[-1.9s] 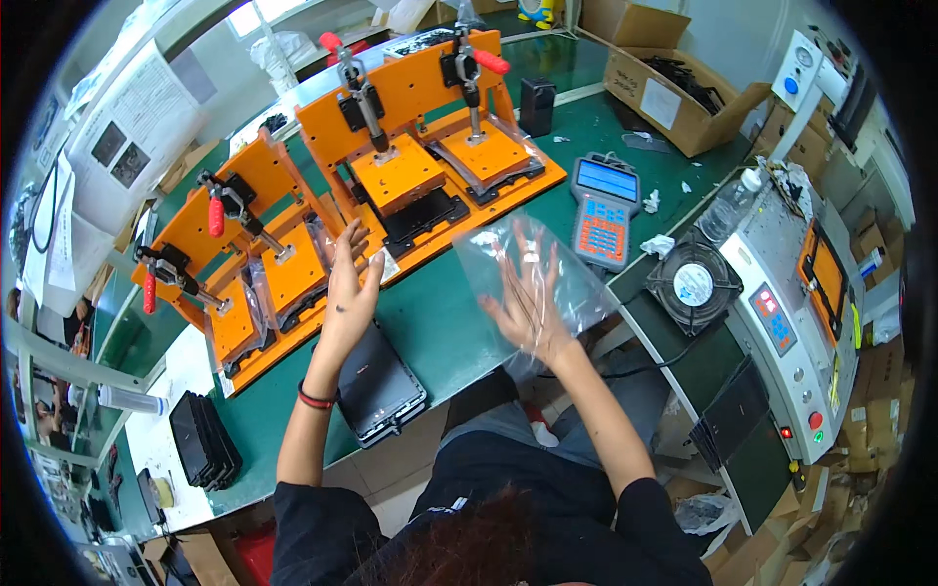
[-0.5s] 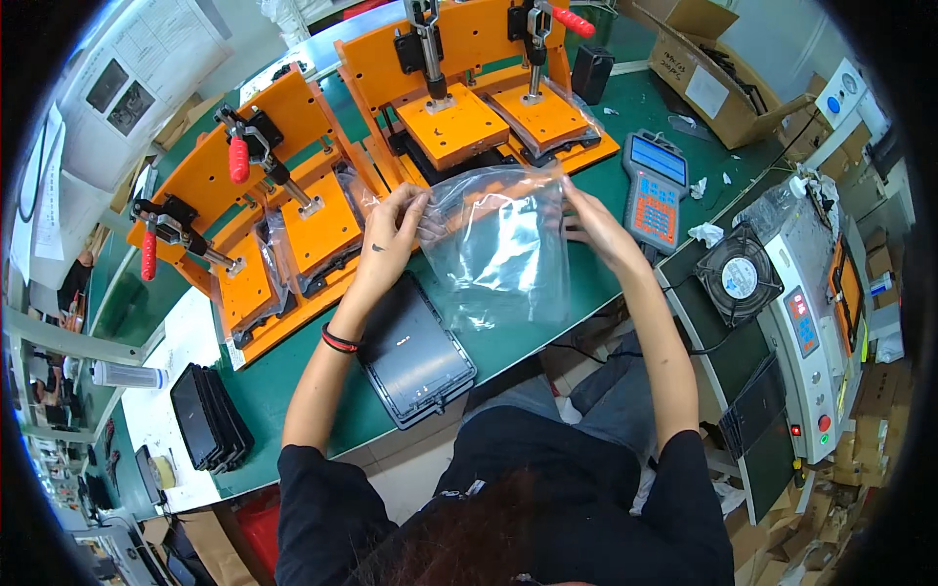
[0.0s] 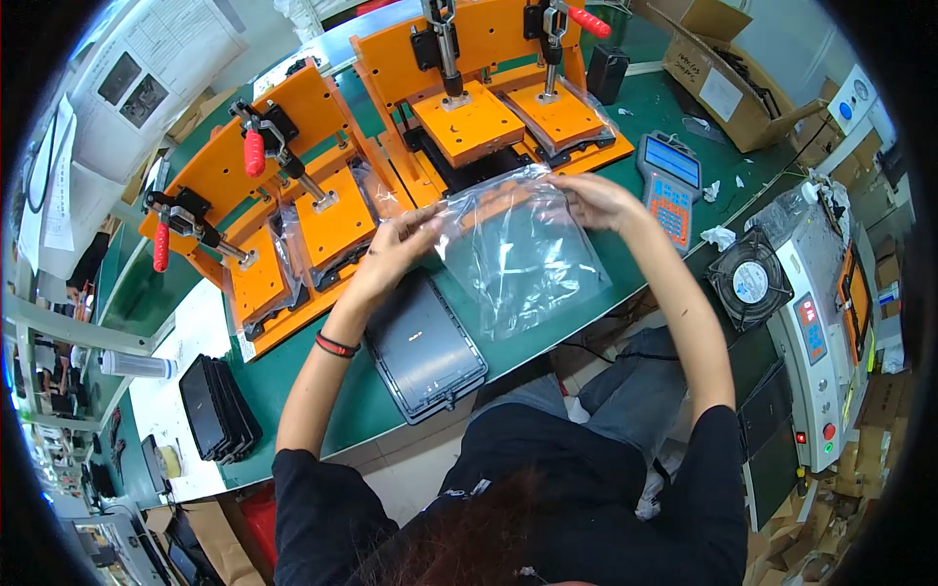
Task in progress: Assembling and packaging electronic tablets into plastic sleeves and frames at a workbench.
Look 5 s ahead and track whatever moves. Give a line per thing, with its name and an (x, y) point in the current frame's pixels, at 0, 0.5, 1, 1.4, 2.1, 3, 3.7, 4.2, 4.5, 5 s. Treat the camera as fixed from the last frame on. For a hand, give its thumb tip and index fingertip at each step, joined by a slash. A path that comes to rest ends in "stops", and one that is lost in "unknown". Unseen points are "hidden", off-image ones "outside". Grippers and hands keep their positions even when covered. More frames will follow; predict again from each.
clear plastic sleeve: (519, 249) (498, 185) (493, 160) (499, 159) (486, 162) (480, 162) (489, 161) (480, 171) stops
left hand: (435, 223)/(439, 209) (433, 178)/(413, 145) (434, 169)/(425, 148) (447, 184)/(430, 162) (417, 205)/(427, 167) (423, 193)/(432, 161) (439, 181)/(433, 146) (441, 199)/(423, 163) stops
right hand: (547, 174)/(534, 186) (512, 109)/(517, 115) (507, 95)/(506, 98) (508, 92)/(507, 95) (545, 79)/(544, 77) (463, 206)/(474, 210) (551, 144)/(540, 126) (543, 149)/(538, 144) (533, 141)/(538, 137) (533, 129)/(536, 121)

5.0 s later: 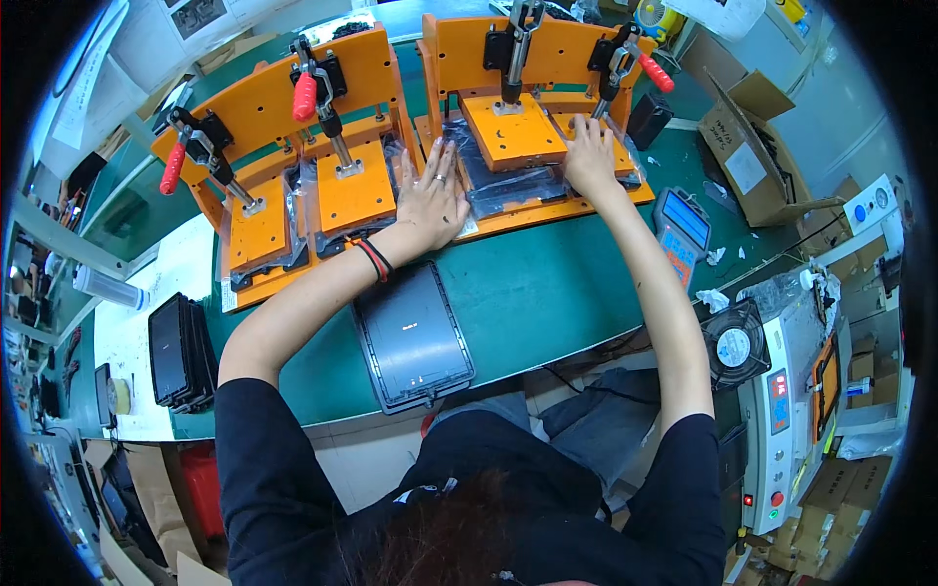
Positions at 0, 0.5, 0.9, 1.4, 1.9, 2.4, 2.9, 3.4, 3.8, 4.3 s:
red-handled toggle clamp: (523, 26) (523, 26) (523, 26) (523, 26) (510, 53) (505, 52) (515, 44) (545, 52) stops
black rectangular tablet frame: (825, 381) (825, 381) (825, 381) (825, 381) (825, 381) (825, 381) (825, 381) (825, 381) (825, 381) (813, 356)
left hand: (462, 195)/(452, 154) (466, 192)/(453, 150) (407, 155)/(436, 146) (263, 153)/(312, 153) (284, 171)/(336, 167) (233, 179)/(290, 169) (255, 212)/(319, 199) (595, 419)/(614, 404) (694, 519)/(699, 512) (823, 321)/(816, 286)
right hand: (567, 153)/(572, 147) (572, 149)/(568, 136) outside unknown

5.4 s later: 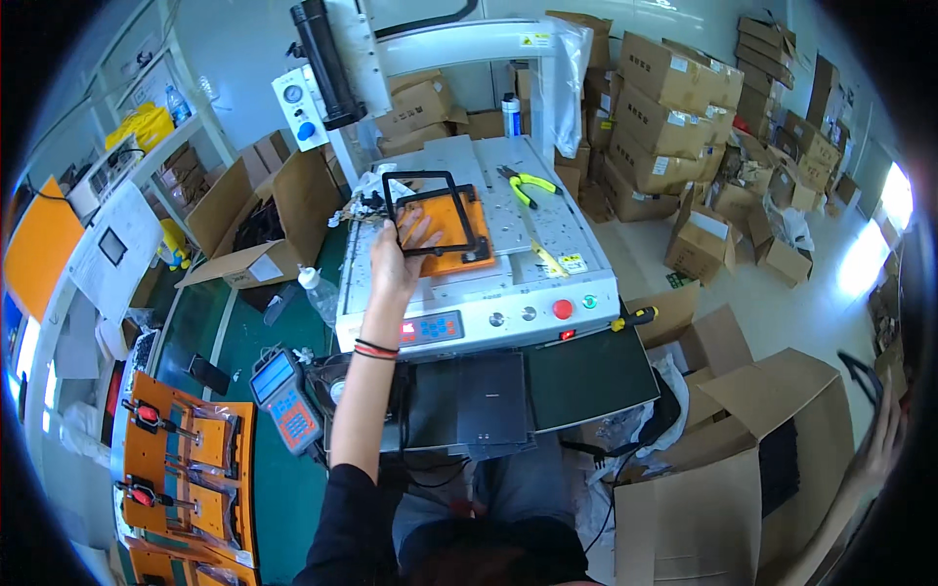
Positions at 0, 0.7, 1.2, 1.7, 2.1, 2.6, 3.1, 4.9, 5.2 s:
black rectangular tablet frame: (428, 214) (255, 486) (296, 464) (281, 455) (233, 451) (248, 455) (243, 460) (256, 446) (257, 445)
black rectangular tablet frame: (863, 381) (464, 221) (426, 229) (441, 230) stops
crumpled white tissue: (366, 196) (366, 196) (366, 196) (366, 196) (392, 191) (390, 171) (392, 187) (392, 174) (398, 170)
left hand: (387, 219)/(409, 208) (246, 531)/(249, 501) (274, 504)/(285, 474) (262, 500)/(268, 474) (227, 503)/(229, 480) (239, 510)/(241, 485) (236, 515)/(237, 491) (246, 496)/(251, 474) (246, 496)/(252, 474)
right hand: (881, 400)/(889, 368) (455, 190)/(450, 181) (445, 252)/(442, 231) (422, 186)/(425, 186) (409, 171)/(418, 173) (407, 155)/(405, 154) (397, 167)/(411, 175) (397, 156)/(404, 162) (401, 149)/(404, 154)

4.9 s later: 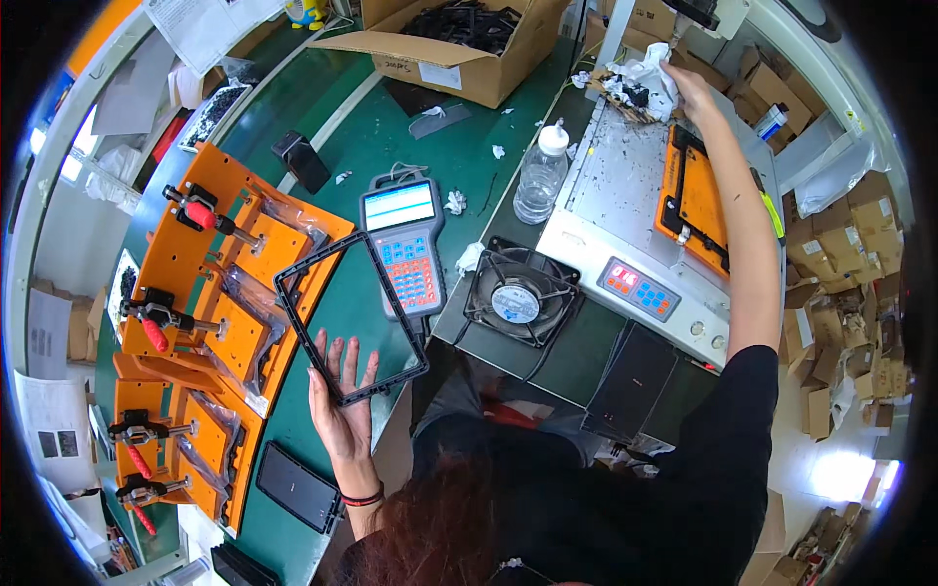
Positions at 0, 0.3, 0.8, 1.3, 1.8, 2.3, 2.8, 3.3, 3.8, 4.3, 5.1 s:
black rectangular tablet frame: (350, 318) (351, 317) (356, 318) (356, 321) (373, 313) (442, 307) (436, 364) (575, 452) (547, 495) (473, 460) (489, 446)
black tablet back panel: (633, 381) (633, 381) (633, 381) (633, 381) (633, 381) (633, 381) (633, 381) (633, 381) (633, 381) (632, 383) (608, 424)
left hand: (307, 373)/(319, 336) (307, 373)/(319, 337) (312, 369)/(325, 334) (313, 370)/(327, 336) (328, 362)/(342, 326) (371, 355)/(395, 313) (376, 406)/(396, 369) (497, 449)/(537, 433) (488, 511)/(583, 503) (391, 482)/(539, 467) (435, 482)/(544, 431)
right hand: (657, 62)/(654, 71) (665, 60)/(661, 65) (677, 61)/(670, 57) (663, 71)/(655, 69) (715, 120)/(697, 109) (751, 387)/(779, 367) (726, 384)/(757, 368) (652, 509)/(633, 381) (640, 479)/(543, 410) (602, 435)/(624, 406) (612, 459)/(612, 441)

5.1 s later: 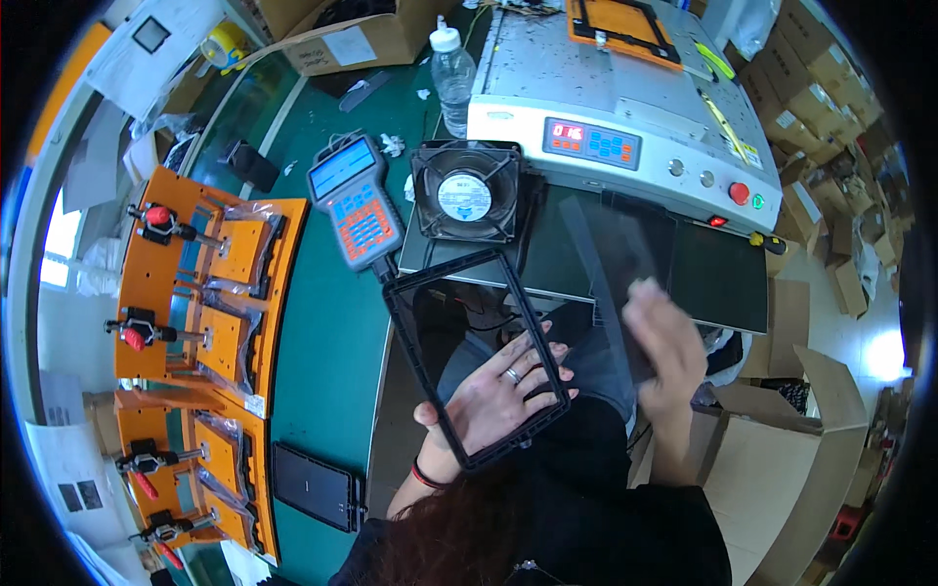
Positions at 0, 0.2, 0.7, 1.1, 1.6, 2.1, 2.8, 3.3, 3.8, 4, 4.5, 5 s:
red-handled toggle clamp: (142, 461) (142, 461) (142, 461) (142, 461) (142, 461) (142, 461) (142, 461) (141, 482) (131, 449) (128, 463) stops
black rectangular tablet frame: (475, 356) (478, 357) (480, 356) (477, 354) (484, 350) (492, 336) (266, 508) (242, 506) (238, 507) (223, 501) (221, 482) (226, 482)
black tablet back panel: (613, 293) (520, 352) (499, 352) (489, 351) (492, 348) (499, 335) (285, 494) (255, 491) (246, 499) (227, 494) (223, 478) (227, 479)
left hand: (413, 408)/(544, 331) (434, 409)/(528, 335) (437, 406)/(516, 337) (427, 400)/(511, 336) (415, 375)/(511, 321) (424, 371)/(535, 306) (319, 552)/(309, 424) (158, 475)/(135, 496) (89, 405)/(96, 420) (92, 458)/(85, 451) (225, 498)/(232, 505) (224, 485)/(233, 488)
right hand: (635, 335)/(622, 306) (545, 413)/(525, 383) (524, 418)/(504, 382) (521, 398)/(491, 374) (507, 453)/(490, 379) (528, 471)/(507, 381) (396, 492)/(426, 516) (317, 477)/(346, 497) (309, 491)/(338, 512) (274, 484)/(298, 499) (258, 464)/(272, 479) (252, 460)/(266, 461)

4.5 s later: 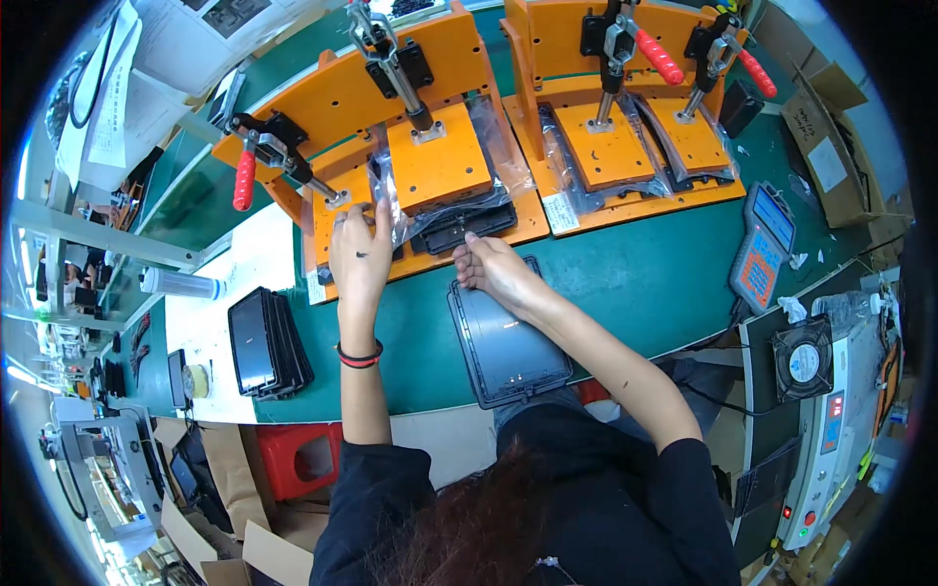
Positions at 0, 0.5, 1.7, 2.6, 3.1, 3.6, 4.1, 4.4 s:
red-handled toggle clamp: (380, 47) (380, 47) (380, 47) (380, 47) (380, 47) (380, 47) (380, 47) (351, 42)
black assembled tablet case: (448, 202) (453, 206) (450, 201) (455, 209) (516, 265) (522, 317) (506, 330) (506, 330)
left hand: (378, 204)/(362, 212) (390, 192)/(386, 203) (362, 148)/(415, 152) (371, 136)/(383, 129) (333, 217)/(338, 197) (441, 263)/(460, 244) (425, 246)/(433, 225) outside
right hand: (463, 232)/(452, 257) (461, 221)/(463, 236) (469, 225)/(470, 222) (475, 238)/(477, 236) (551, 322)/(547, 324) (534, 405)/(541, 403) (526, 417)/(522, 432) (540, 417)/(531, 436)

